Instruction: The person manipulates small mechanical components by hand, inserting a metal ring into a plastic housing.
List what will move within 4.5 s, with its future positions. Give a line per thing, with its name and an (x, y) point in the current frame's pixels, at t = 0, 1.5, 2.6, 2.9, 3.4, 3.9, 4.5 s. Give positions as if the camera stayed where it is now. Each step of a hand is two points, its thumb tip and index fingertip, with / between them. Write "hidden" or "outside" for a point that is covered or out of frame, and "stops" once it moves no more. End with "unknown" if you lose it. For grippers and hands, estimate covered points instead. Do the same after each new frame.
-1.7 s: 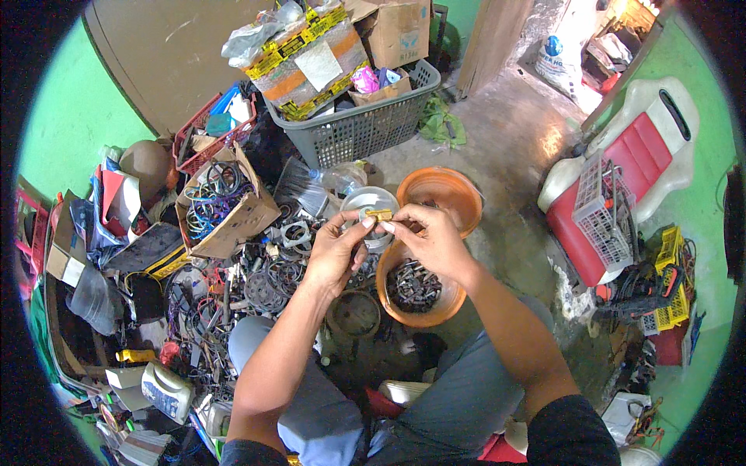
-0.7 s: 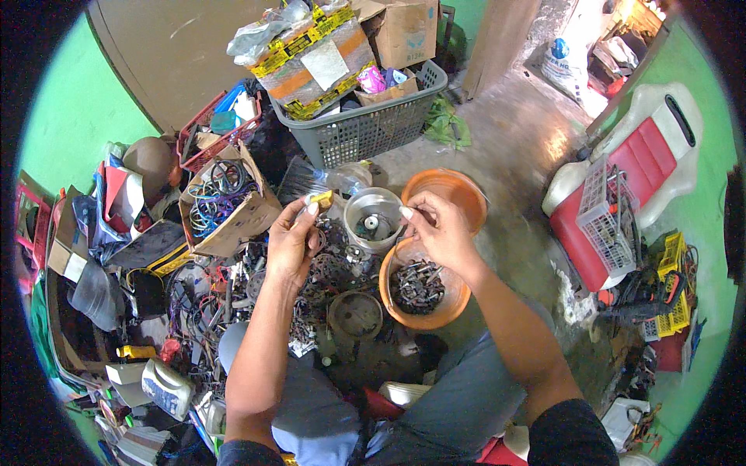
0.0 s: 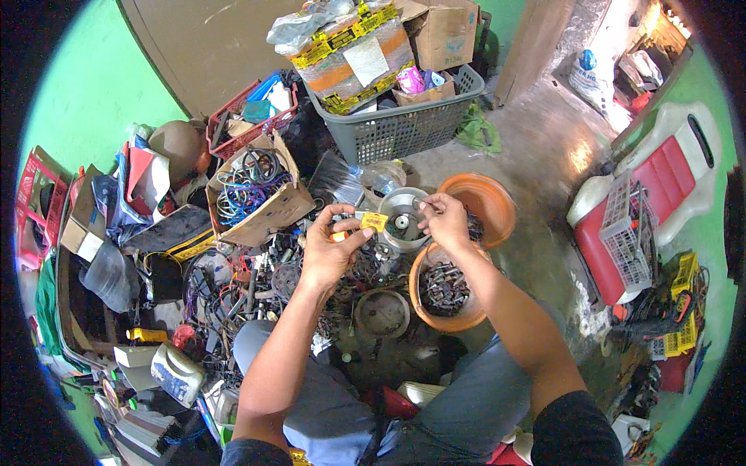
yellow plastic housing: (374, 221) (397, 227) (359, 212) (345, 215) (323, 212) (293, 225) (291, 232)
small orange plastic part: (339, 236) (361, 232) hidden hidden hidden (286, 246) (282, 250)
small metal ring: hidden (416, 213) (428, 195) (409, 205) (362, 211) (323, 229) (305, 230)
left hand: (370, 230)/(357, 208) (393, 228)/(391, 218) (353, 214)/(352, 207) (337, 217)/(335, 211) (313, 215)/(312, 211) (282, 224)/(291, 221) (281, 229)/(291, 224)
right hand: (421, 205)/(422, 206) (416, 209)/(404, 213) (430, 194)/(425, 192) (408, 203)/(412, 189) (365, 222)/(360, 196) (329, 238)/(318, 219) (312, 236)/(303, 213)

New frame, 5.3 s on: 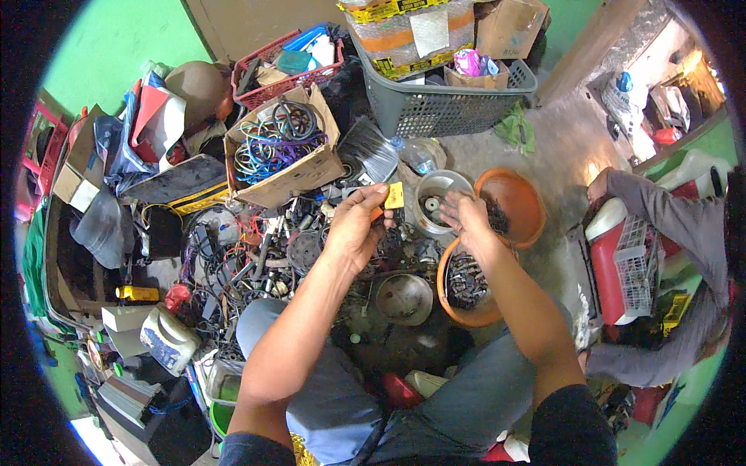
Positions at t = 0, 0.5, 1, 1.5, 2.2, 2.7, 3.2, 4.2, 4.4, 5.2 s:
yellow plastic housing: (394, 196) (438, 187) (468, 177) (453, 196) (441, 224) (437, 226) (444, 190) (474, 192) (468, 190) (371, 254)
small orange plastic part: (377, 214) (407, 210) (417, 197) (420, 214) (396, 219) (395, 214) (417, 188) (457, 196) (452, 200) hidden
left hand: (386, 187)/(390, 186) (402, 184)/(416, 184) (414, 184)/(417, 182) (429, 225)/(419, 209) (398, 222)/(398, 216) (406, 219)/(402, 206) (414, 189)/(408, 177) (450, 183)/(448, 181) (457, 185)/(458, 185) (347, 266)/(339, 261)
right hand: (452, 190)/(450, 190) (439, 183)/(436, 174) (473, 173)/(470, 168) (455, 197)/(456, 188) (443, 223)/(446, 219) (442, 225)/(446, 220) (448, 197)/(449, 188) (481, 191)/(479, 184) (476, 191)/(473, 182) (376, 253)/(371, 247)

